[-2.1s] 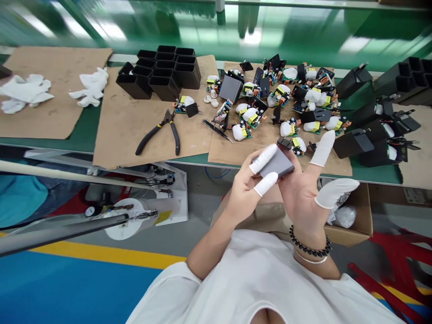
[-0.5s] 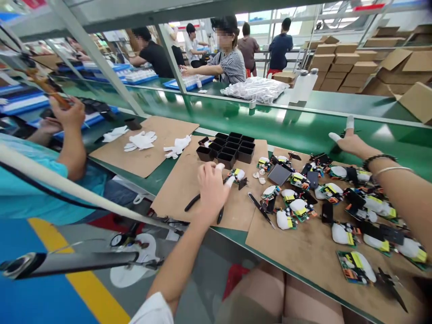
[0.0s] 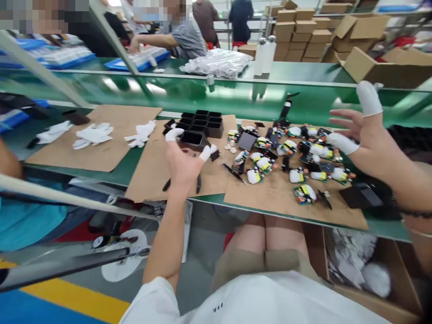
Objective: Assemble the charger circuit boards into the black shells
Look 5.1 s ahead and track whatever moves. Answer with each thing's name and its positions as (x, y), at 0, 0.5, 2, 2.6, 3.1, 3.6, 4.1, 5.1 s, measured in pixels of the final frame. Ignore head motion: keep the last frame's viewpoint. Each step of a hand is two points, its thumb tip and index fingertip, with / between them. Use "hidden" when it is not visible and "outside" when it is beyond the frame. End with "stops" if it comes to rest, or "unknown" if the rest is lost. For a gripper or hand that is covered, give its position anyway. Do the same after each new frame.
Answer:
black charger shell: (193, 140) hidden (290, 205) (307, 236) (308, 241) (307, 242) (302, 237) (298, 234)
green circuit board with black cap: (304, 193) (304, 193) (338, 209) (360, 266) (355, 269) (351, 270) (334, 253) (327, 246)
right hand: (323, 140)/(354, 86) (293, 212)/(326, 197) (342, 210)/(323, 199) (344, 288)/(347, 234) (334, 286)/(358, 242) (335, 278)/(353, 247) (322, 271)/(331, 228) (315, 264)/(323, 224)

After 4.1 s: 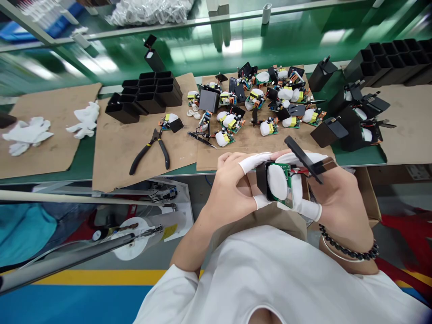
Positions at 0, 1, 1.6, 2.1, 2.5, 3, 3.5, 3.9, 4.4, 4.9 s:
black charger shell: (265, 180) (264, 179) (265, 181) (264, 195) (264, 157) (263, 159) (264, 152) (262, 155) (261, 157) (267, 152)
green circuit board with black cap: (279, 181) (275, 178) (267, 176) (266, 188) hidden hidden hidden hidden hidden hidden
left hand: (269, 190)/(271, 158) (270, 190)/(269, 161) (273, 206)/(271, 166) (272, 220)/(274, 184) (265, 168)/(260, 145) (250, 178)/(246, 153) (240, 171)/(232, 154) (272, 169)/(256, 139) (262, 167)/(255, 145) (250, 172)/(236, 149)
right hand: (275, 201)/(279, 160) (272, 198)/(276, 160) (285, 167)/(278, 136) (281, 174)/(277, 163) (276, 153)/(270, 151) (259, 165)/(259, 154) (261, 161)/(263, 150) (269, 169)/(272, 140) (264, 153)/(259, 152) (266, 156)/(268, 146)

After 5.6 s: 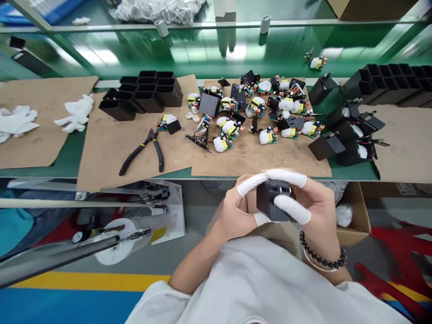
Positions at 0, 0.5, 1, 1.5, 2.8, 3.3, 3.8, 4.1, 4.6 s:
black charger shell: (273, 200) (269, 200) (261, 189) (254, 182) hidden hidden (235, 53) stops
green circuit board with black cap: hidden (277, 201) (264, 184) (255, 170) hidden hidden hidden hidden hidden
black charger shell: (146, 100) (146, 100) (146, 100) (146, 100) (146, 100) (144, 99) (168, 113) (223, 160) (251, 159)
green circuit board with black cap: (317, 63) (317, 63) (317, 63) (317, 63) (317, 63) (200, 9) hidden (272, 121) (295, 162)
left hand: (283, 224)/(268, 176) (283, 223)/(266, 180) (274, 202)/(258, 173) (234, 173)/(258, 180) (193, 158)/(198, 161) (139, 106)/(149, 103) (159, 123)/(171, 119) (206, 167)/(219, 167) (248, 170)/(234, 140)
right hand: (271, 196)/(273, 170) (298, 164)/(277, 169) (279, 167)/(273, 163) (278, 166)/(275, 156) unknown

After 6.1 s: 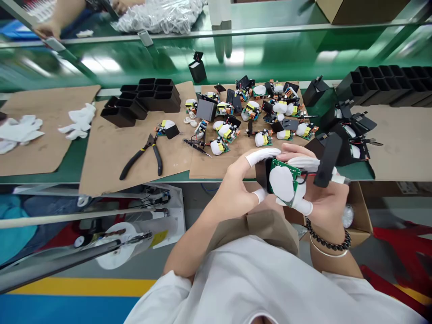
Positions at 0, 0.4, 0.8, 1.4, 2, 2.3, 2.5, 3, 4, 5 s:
black charger shell: (265, 176) (264, 184) (263, 186) (263, 191) (262, 197) (260, 198) (258, 192) (257, 196) (263, 169) (270, 156)
green circuit board with black cap: (284, 182) (292, 189) (291, 186) (293, 194) (290, 204) (286, 205) (277, 196) (258, 187) hidden hidden
left hand: (267, 186)/(279, 153) (272, 199)/(287, 161) (272, 208)/(282, 165) (268, 211)/(281, 171) (272, 217)/(283, 178) (274, 218)/(281, 178) (273, 211)/(275, 171) (250, 216)/(267, 182) (257, 183)/(255, 154) (272, 167)/(266, 143)
right hand: (274, 195)/(285, 165) (276, 205)/(289, 174) (274, 213)/(294, 169) (276, 218)/(293, 178) (277, 228)/(286, 190) (278, 221)/(282, 191) (263, 214)/(272, 173) (278, 173)/(273, 155) (260, 170)/(259, 160) (272, 166)/(275, 149)

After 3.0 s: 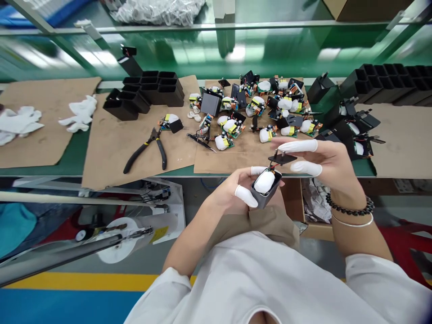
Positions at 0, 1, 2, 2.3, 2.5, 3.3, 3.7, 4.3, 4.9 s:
black charger shell: (265, 190) (269, 165) (276, 153) stops
green circuit board with black cap: (265, 182) hidden hidden hidden hidden (280, 156) (280, 155) (280, 155) hidden
left hand: (258, 209)/(274, 176) (262, 178)/(260, 150) (277, 163)/(272, 138) (278, 164)/(270, 139) (277, 164)/(270, 140) (279, 165)/(271, 141) stops
right hand: (287, 167)/(282, 149) (265, 165)/(265, 156) (277, 162)/(281, 145) (277, 164)/(283, 146) (281, 157)/(283, 147) (309, 140)/(315, 129) (291, 148)/(301, 134) (298, 150)/(317, 132) (280, 156)/(277, 147)

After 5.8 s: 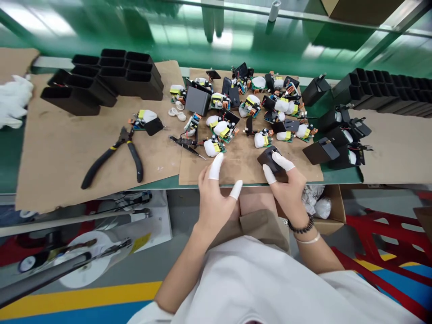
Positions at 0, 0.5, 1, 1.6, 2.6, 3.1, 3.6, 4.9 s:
black charger shell: (271, 162) (267, 185) (263, 201) (255, 192) (229, 101) (232, 33) stops
black charger shell: (69, 101) (69, 101) (69, 101) (69, 101) (69, 101) (60, 97) (226, 197) (254, 198)
left hand: (240, 182)/(226, 154) (269, 201)/(252, 168) (267, 208)/(266, 186) (269, 218)/(245, 174) (221, 178)/(240, 161) (87, 102)/(50, 85) (231, 210)/(226, 180) (272, 218)/(250, 176)
right hand: (270, 167)/(273, 157) (301, 189)/(279, 172) (255, 193)/(244, 198) (268, 178)/(260, 171) (226, 48)/(236, 53) unknown

